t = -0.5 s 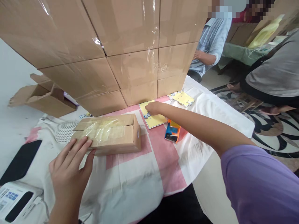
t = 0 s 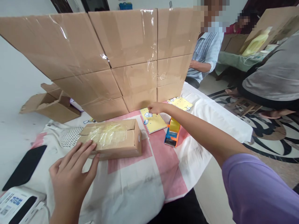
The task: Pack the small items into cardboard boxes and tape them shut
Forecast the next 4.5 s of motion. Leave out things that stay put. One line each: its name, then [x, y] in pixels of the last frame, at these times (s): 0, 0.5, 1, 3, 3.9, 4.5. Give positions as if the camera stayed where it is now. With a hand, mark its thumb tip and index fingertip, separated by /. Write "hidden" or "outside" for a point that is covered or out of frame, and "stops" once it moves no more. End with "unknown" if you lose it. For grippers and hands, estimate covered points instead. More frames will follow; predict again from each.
taped cardboard box: [111, 139] [111, 139] [111, 139] [111, 139] [115, 145] [109, 151]
strip of blue and white labels: [148, 115] [153, 114] [152, 110] [149, 119] stops
small white label: hidden hidden [153, 121] [142, 147] [136, 138] hidden
left hand: [96, 154]/[95, 143] [158, 122]/[154, 116] [160, 123]/[158, 124] [145, 159]/[142, 149] [107, 150]/[111, 139] [103, 159]/[108, 148]
right hand: [151, 113]/[151, 114] [153, 112]/[157, 114] [155, 108]/[158, 112] [149, 158]/[149, 161] [140, 144]/[140, 145] [129, 177]/[135, 131]

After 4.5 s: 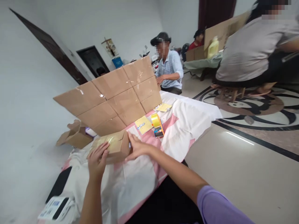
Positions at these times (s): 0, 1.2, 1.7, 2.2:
taped cardboard box: [111, 148] [168, 90] stops
cardboard box with ragged flaps: [76, 136] [76, 136] [73, 133] [70, 135]
left hand: [107, 150]/[110, 144] [127, 148]/[127, 145] [84, 123]/[74, 123] [76, 128]/[75, 131]
right hand: [126, 161]/[126, 131] [174, 105]/[178, 102] [175, 104]/[178, 105] [176, 105]/[177, 105]

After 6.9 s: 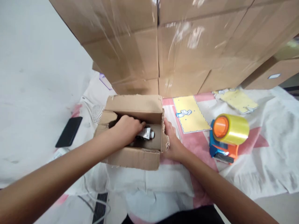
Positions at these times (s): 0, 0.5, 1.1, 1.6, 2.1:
cardboard box with ragged flaps: [133, 132] [134, 137] [143, 142] [142, 149] [142, 149]
left hand: [135, 136]/[141, 128] [123, 103]/[123, 104] [132, 121]/[134, 110] [132, 133]/[133, 116] [119, 114]/[128, 115]
right hand: [153, 152]/[164, 117] [159, 153]/[167, 122] [167, 154]/[180, 124] [174, 144]/[181, 116] [162, 153]/[165, 155]

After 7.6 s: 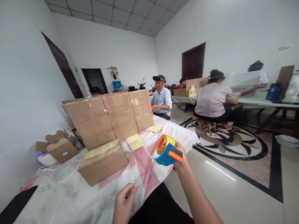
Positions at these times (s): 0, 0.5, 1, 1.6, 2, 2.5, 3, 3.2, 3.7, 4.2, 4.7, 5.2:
strip of blue and white labels: [133, 144] [133, 144] [133, 144] [133, 144] [133, 144] [131, 141] [130, 139] [129, 138] [123, 146] [118, 150] [117, 153] [118, 154]
left hand: [139, 180]/[137, 192] [113, 176]/[111, 168] [120, 188]/[120, 177] [109, 194]/[108, 186] [93, 169]/[90, 161] [97, 174]/[89, 164] [115, 178]/[114, 169] [115, 178]/[113, 169] [122, 151]/[121, 149] [118, 151]/[118, 152] [118, 153]/[119, 154] [117, 156]/[119, 157]

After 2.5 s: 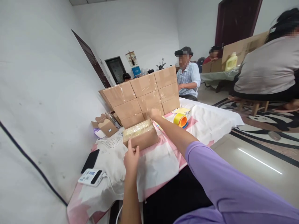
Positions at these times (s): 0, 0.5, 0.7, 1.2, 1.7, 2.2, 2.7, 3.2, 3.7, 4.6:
strip of blue and white labels: [160, 122] [159, 121] [158, 120] [156, 126] [152, 129] [152, 131] [154, 132] [154, 135] stops
left hand: [138, 147]/[130, 139] [152, 151]/[149, 144] [152, 152]/[148, 145] [156, 130]/[154, 128] [152, 129]/[152, 130] [153, 131]/[153, 133] [154, 133]/[154, 134] [154, 134]/[154, 136] [154, 136]/[154, 137] [155, 136]/[155, 140]

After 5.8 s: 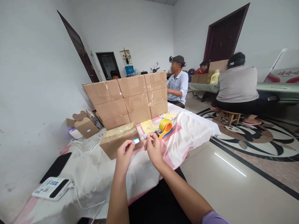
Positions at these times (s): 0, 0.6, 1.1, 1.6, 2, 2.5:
strip of blue and white labels: [136, 141] [146, 132] [152, 128] stops
small white label: [145, 136] [163, 136] [166, 135] [155, 143] [149, 135] [140, 133]
left hand: [135, 142]/[135, 146] [157, 124]/[154, 125] [157, 119]/[156, 122] [155, 143]/[154, 148] [133, 144]/[133, 146] [101, 149]/[99, 149]
right hand: [147, 135]/[146, 139] [167, 135]/[166, 140] [171, 133]/[169, 139] [155, 142]/[155, 144] [150, 133]/[151, 136] [140, 133]/[140, 134]

